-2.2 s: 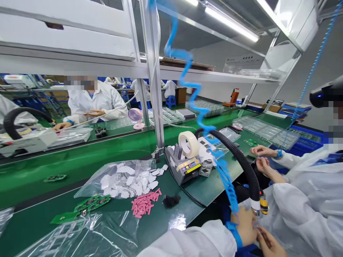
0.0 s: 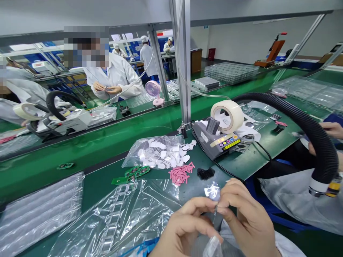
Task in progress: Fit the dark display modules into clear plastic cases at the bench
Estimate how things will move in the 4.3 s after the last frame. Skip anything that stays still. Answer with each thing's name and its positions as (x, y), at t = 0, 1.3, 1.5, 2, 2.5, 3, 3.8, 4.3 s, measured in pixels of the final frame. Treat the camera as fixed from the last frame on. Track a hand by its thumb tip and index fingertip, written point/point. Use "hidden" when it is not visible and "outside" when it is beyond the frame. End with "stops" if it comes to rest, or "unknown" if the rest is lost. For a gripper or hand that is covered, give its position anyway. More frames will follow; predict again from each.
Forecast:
clear plastic case: (213, 248) (212, 249) (211, 248) (213, 250) (199, 234) (176, 206) (187, 231) (203, 251)
dark display module: (215, 212) (213, 216) (214, 216) (212, 214) (205, 208) (189, 196) (207, 220) (208, 218)
left hand: outside/(220, 242) outside/(222, 244) outside/(221, 240) outside/(222, 238) (200, 247)/(210, 224) (168, 197)/(183, 198) (179, 228)/(202, 227) outside/(216, 242)
right hand: (221, 204)/(221, 213) (217, 204)/(218, 215) (218, 203)/(219, 215) (219, 203)/(218, 214) (215, 207)/(215, 218) (209, 188)/(209, 191) (224, 246)/(212, 210) (216, 205)/(217, 215)

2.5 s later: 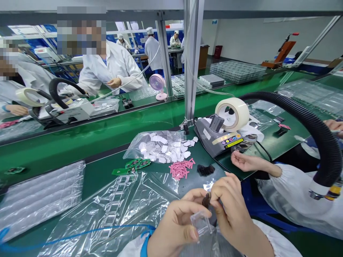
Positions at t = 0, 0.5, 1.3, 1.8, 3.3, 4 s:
clear plastic case: (201, 225) (178, 197) (190, 221) (205, 240) (211, 239) (216, 247)
dark display module: (206, 201) (191, 189) (210, 212) (210, 210) (213, 204) (215, 207)
left hand: (202, 237)/(212, 216) (170, 188)/(185, 190) (182, 217)/(205, 218) outside/(218, 233) outside/(221, 230) outside/(224, 235)
right hand: (216, 200)/(216, 211) (209, 184)/(208, 187) (224, 238)/(214, 203) (218, 199)/(218, 208) (220, 196)/(218, 203) (225, 199)/(220, 210)

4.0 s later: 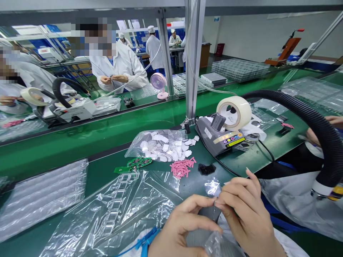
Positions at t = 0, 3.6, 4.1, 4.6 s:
clear plastic case: (215, 245) hidden hidden (197, 217)
dark display module: (215, 206) (199, 208) (202, 211) (196, 194)
right hand: (225, 198)/(220, 208) (199, 192)/(202, 199) (203, 194)/(201, 203) (227, 221)/(224, 234)

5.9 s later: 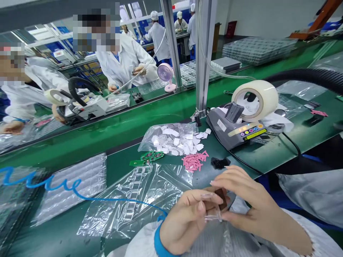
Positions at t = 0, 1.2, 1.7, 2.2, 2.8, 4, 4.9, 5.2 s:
clear plastic case: (212, 210) (200, 201) (195, 192) (189, 185) (183, 206) (191, 195) (194, 185) (204, 200)
dark display module: (221, 199) (204, 202) (195, 192) (189, 185) (183, 206) (192, 196) (194, 186) (204, 201)
pink connector strip: hidden hidden hidden hidden hidden (188, 189) (191, 179) (201, 191)
small white backing sheet: hidden hidden hidden hidden hidden (199, 141) (206, 155) (217, 188)
left hand: (204, 202)/(219, 201) (206, 206)/(195, 195) (203, 194)/(190, 192) (190, 188)/(189, 180) (175, 203)/(192, 191) (185, 192)/(194, 187) (188, 182)/(198, 179) (196, 197)/(209, 189)
right hand: (219, 211)/(213, 191) (208, 209)/(214, 197) (200, 198)/(205, 191) (203, 195)/(202, 179) (202, 151)/(205, 156) (195, 145)/(197, 142) (210, 153)/(211, 155) (214, 179)/(208, 178)

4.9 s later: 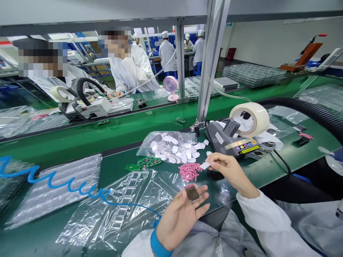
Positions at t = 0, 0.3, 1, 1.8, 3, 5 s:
clear plastic case: (192, 193) (202, 207) (213, 211) (211, 208) (220, 207) hidden
dark display module: (192, 193) (202, 208) (213, 211) (211, 209) (220, 208) hidden
pink connector strip: (190, 186) (199, 198) (210, 202) (207, 200) (219, 198) hidden
small white backing sheet: (205, 165) (214, 197) (219, 202) (226, 200) (239, 193) (243, 231)
left hand: (187, 189)/(196, 187) (195, 203)/(207, 197) (209, 209)/(217, 205) (207, 207)/(214, 201) (215, 201)/(232, 201) (233, 220)/(242, 214)
right hand: (209, 163)/(209, 165) (211, 187)/(206, 186) (219, 195)/(210, 193) (217, 194)/(211, 197) (248, 194)/(230, 185) (265, 251)/(233, 221)

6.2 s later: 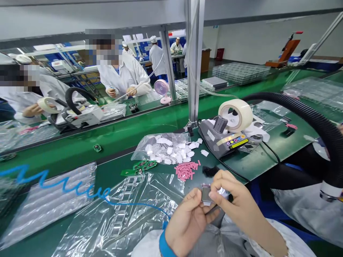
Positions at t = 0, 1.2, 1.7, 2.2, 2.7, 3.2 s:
clear plastic case: (206, 194) (112, 218) (148, 220) (193, 232) hidden hidden
small white backing sheet: (207, 197) (110, 221) (147, 219) (192, 231) hidden hidden
green circuit board: hidden (148, 172) (168, 187) (195, 216) (199, 209) (195, 214)
left hand: (201, 190)/(202, 195) (113, 218)/(115, 216) (150, 227)/(146, 191) (195, 252)/(197, 203) (208, 216)/(181, 173) (203, 224)/(175, 179)
right hand: (209, 189)/(214, 199) (149, 174)/(152, 171) (173, 189)/(164, 185) (196, 234)/(183, 213) (204, 234)/(195, 208) (211, 226)/(199, 216)

